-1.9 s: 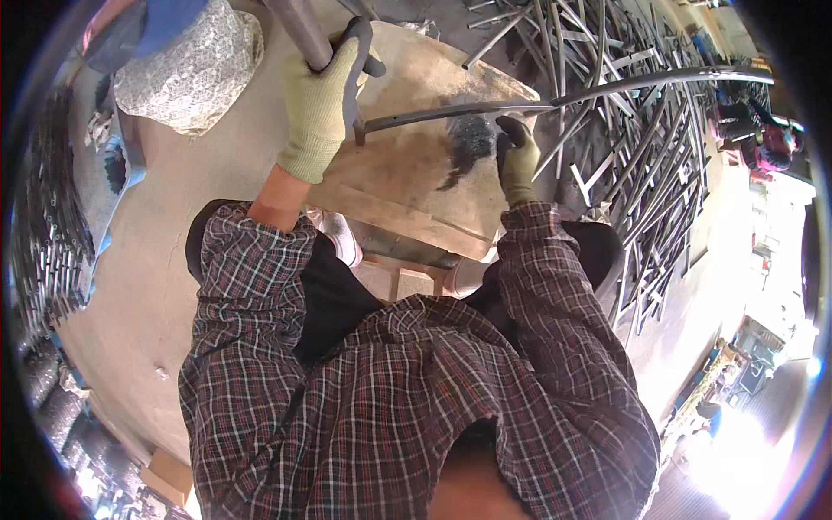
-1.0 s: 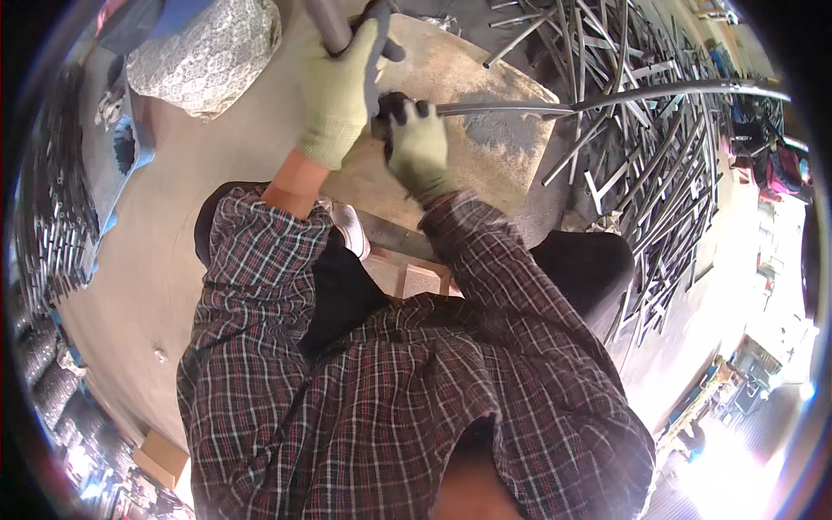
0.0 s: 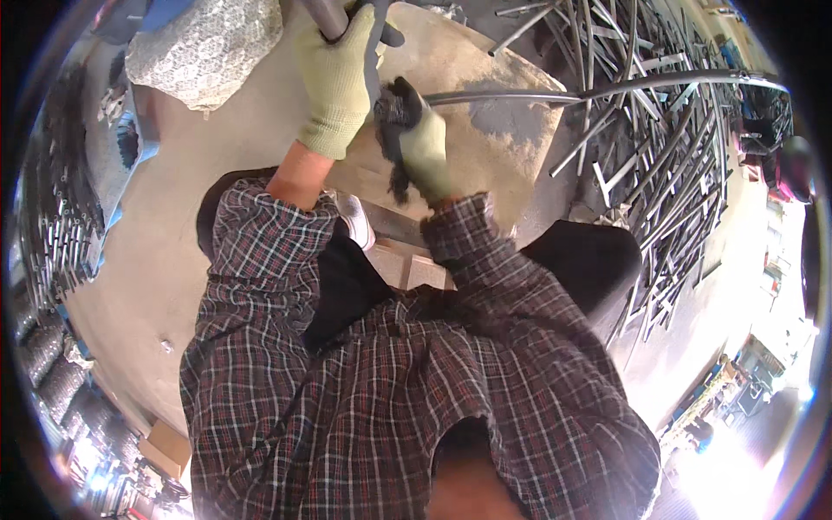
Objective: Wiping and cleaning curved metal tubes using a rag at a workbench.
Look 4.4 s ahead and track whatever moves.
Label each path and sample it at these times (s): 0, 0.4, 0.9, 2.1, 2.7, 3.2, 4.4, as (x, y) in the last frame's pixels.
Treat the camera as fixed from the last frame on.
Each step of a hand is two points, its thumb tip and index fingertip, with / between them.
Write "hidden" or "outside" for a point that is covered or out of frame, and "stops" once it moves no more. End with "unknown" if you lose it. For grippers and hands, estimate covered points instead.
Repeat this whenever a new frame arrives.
H-shaped curved metal tube frame: (484, 95) (486, 100) (485, 100) (507, 102) (501, 98) (484, 91) (497, 92)
dark steel wool scrubber: (391, 123) (385, 111) (379, 110) (562, 98) (444, 100) (423, 102) (398, 109)
left hand: (355, 11)/(370, 26) (352, 13)/(363, 28) (344, 4)/(355, 12) (355, 5)/(366, 24) (333, 14)/(347, 22) (320, 25)/(332, 25) (365, 14)/(372, 27)
right hand: (386, 112)/(394, 88) (385, 98)/(387, 85) (379, 114)/(376, 94) (562, 106)/(565, 93) (447, 116)/(448, 94) (437, 116)/(428, 101) (401, 114)/(394, 112)

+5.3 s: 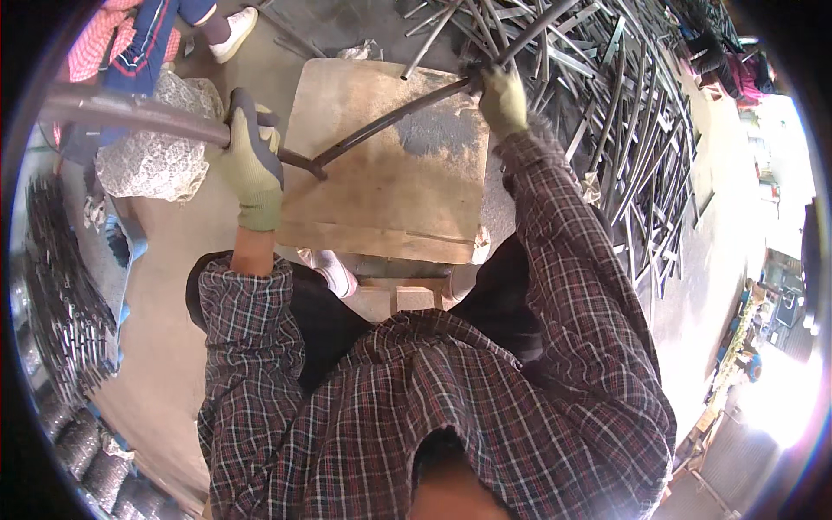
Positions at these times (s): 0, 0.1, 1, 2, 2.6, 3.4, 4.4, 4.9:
H-shaped curved metal tube frame: (400, 113) (378, 121) (399, 117) (393, 127) (370, 137) (388, 125) (381, 157) (385, 180)
dark steel wool scrubber: (476, 75) (461, 86) (320, 167) (373, 122) (378, 98) (413, 68) (377, 135) (385, 159)
left hand: (239, 106)/(254, 110) (229, 111)/(244, 112) (242, 84)/(262, 100) (223, 85)/(239, 106) (198, 122)/(215, 137) (206, 115)/(224, 138) (296, 228)/(304, 218) (316, 291)/(322, 265)
right hand: (483, 79)/(482, 70) (460, 96)/(460, 83) (332, 196)/(310, 172) (363, 140)/(367, 114) (392, 111)/(408, 92) (412, 81)/(431, 68) (390, 138)/(389, 128) (390, 161)/(393, 148)

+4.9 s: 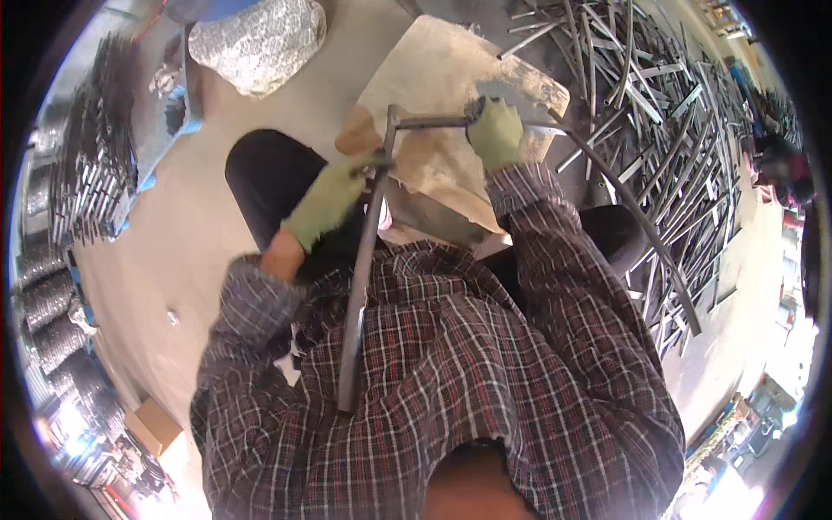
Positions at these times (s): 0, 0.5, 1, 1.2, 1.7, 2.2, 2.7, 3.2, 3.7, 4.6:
H-shaped curved metal tube frame: (474, 122) (463, 126) (473, 131) (485, 135) (483, 132) (488, 133) (478, 133) (484, 133) (480, 134) (485, 122)
dark steel wool scrubber: (476, 114) (466, 123) (506, 117) (402, 126) (416, 132) (415, 126) (390, 128) (390, 128) (536, 148) (459, 119)
left hand: (376, 179)/(393, 160) (380, 163)/(388, 178) (387, 176)/(396, 190) (394, 175)/(400, 190) (381, 176)/(388, 191) (385, 175)/(394, 191) (386, 177)/(395, 191) (391, 175)/(398, 190) (384, 174)/(392, 188) (388, 165)/(394, 179)
right hand: (480, 116)/(486, 109) (442, 110)/(448, 111) (486, 129)/(488, 128) (419, 133)/(415, 124) (434, 139)/(444, 134) (420, 129)/(420, 124) (390, 137)/(390, 130) (390, 135)/(392, 127) (536, 143)/(542, 146) (455, 120)/(461, 120)

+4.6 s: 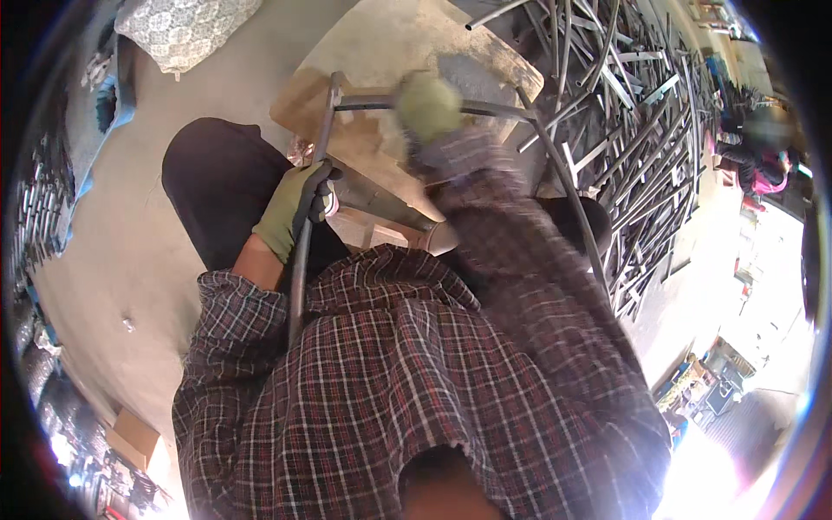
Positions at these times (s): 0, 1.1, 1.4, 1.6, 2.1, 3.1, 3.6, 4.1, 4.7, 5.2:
H-shaped curved metal tube frame: (439, 104) (469, 103) (421, 105) (455, 105) hidden (598, 3) (596, 51) (581, 52) (595, 37) (582, 29)
dark steel wool scrubber: (407, 94) (441, 92) (503, 104) (571, 131) (700, 27) (693, 97) (722, 116) (644, 73) (506, 18) (663, 66)
left hand: (327, 160)/(336, 174) (355, 144)/(366, 160) (326, 167)/(340, 180) (345, 159)/(352, 171) unknown
right hand: (402, 95)/(409, 95) (441, 92)/(449, 90) (498, 111)/(499, 105) (566, 125)/(564, 126) (710, 30)/(693, 15) (707, 100)/(712, 93) (713, 125)/(728, 98) (623, 129)/(660, 76) (499, 91)/(576, 23) (654, 97)/(688, 69)

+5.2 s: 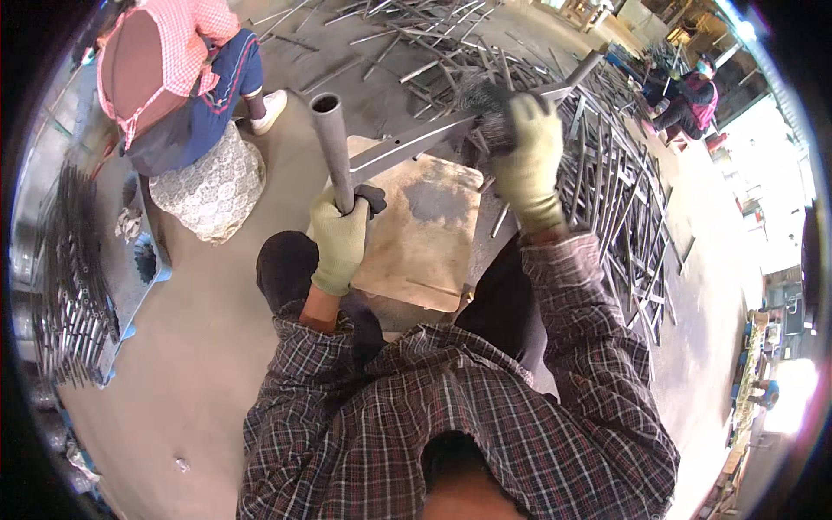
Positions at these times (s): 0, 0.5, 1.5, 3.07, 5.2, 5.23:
H-shaped curved metal tube frame: (449, 127) (433, 126) (406, 67) (364, 100) (437, 104) (446, 101)
dark steel wool scrubber: (489, 114) (459, 109) (576, 185) hidden hidden hidden
dirty beige rag: hidden (576, 259) (576, 259) (551, 254) (463, 116) (477, 113)
left hand: (362, 197)/(370, 197) (345, 202)/(354, 197) (313, 170)/(318, 162) (296, 192)/(299, 181) (356, 188)/(364, 187) (360, 186)/(368, 184)
right hand: (498, 134)/(499, 103) (447, 157)/(450, 100) (572, 193)/(595, 183) (591, 244)/(589, 233) (484, 109)/(473, 63) (489, 107)/(481, 63)

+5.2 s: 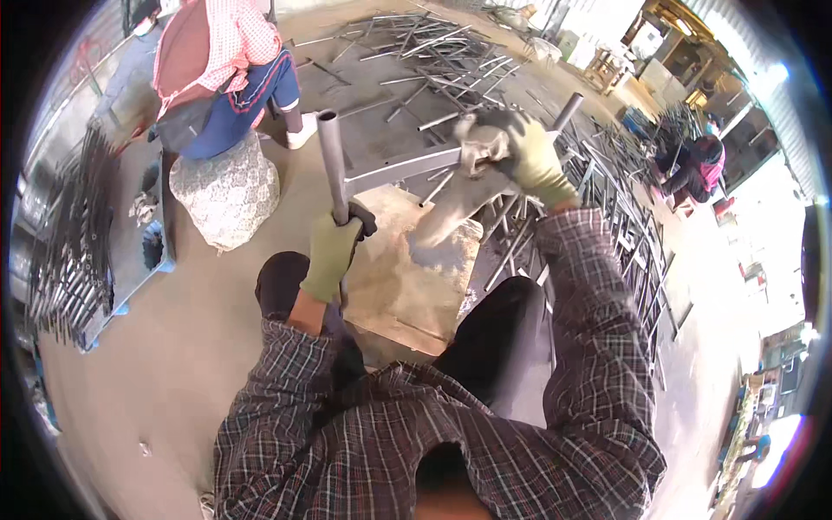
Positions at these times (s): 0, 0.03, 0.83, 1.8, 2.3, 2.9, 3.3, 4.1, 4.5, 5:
H-shaped curved metal tube frame: (449, 155) (456, 153) (417, 142) (423, 160) (471, 161) (511, 192) (460, 240) (451, 222) (448, 245) hidden
dirty beige rag: (471, 169) (485, 168) (450, 146) (546, 128) (551, 153) (609, 155) (593, 186) (496, 178) (496, 129) (519, 189)
left hand: (363, 221)/(371, 221) (367, 219)/(375, 219) (347, 205)/(354, 205) (326, 221)/(332, 223) (381, 225)/(385, 225) (419, 238)/(426, 237) (457, 247)/(463, 247) (450, 228)/(451, 230) (444, 225)/(443, 232) (441, 220)/(448, 216)
right hand: (491, 165)/(486, 120) (496, 164)/(494, 122) (471, 155)/(458, 124) (560, 109)/(545, 96) (567, 106)/(581, 107) (627, 153)/(634, 148) (490, 204)/(475, 170) (498, 179)/(494, 170) (485, 140)/(496, 130) (541, 160)/(538, 163)

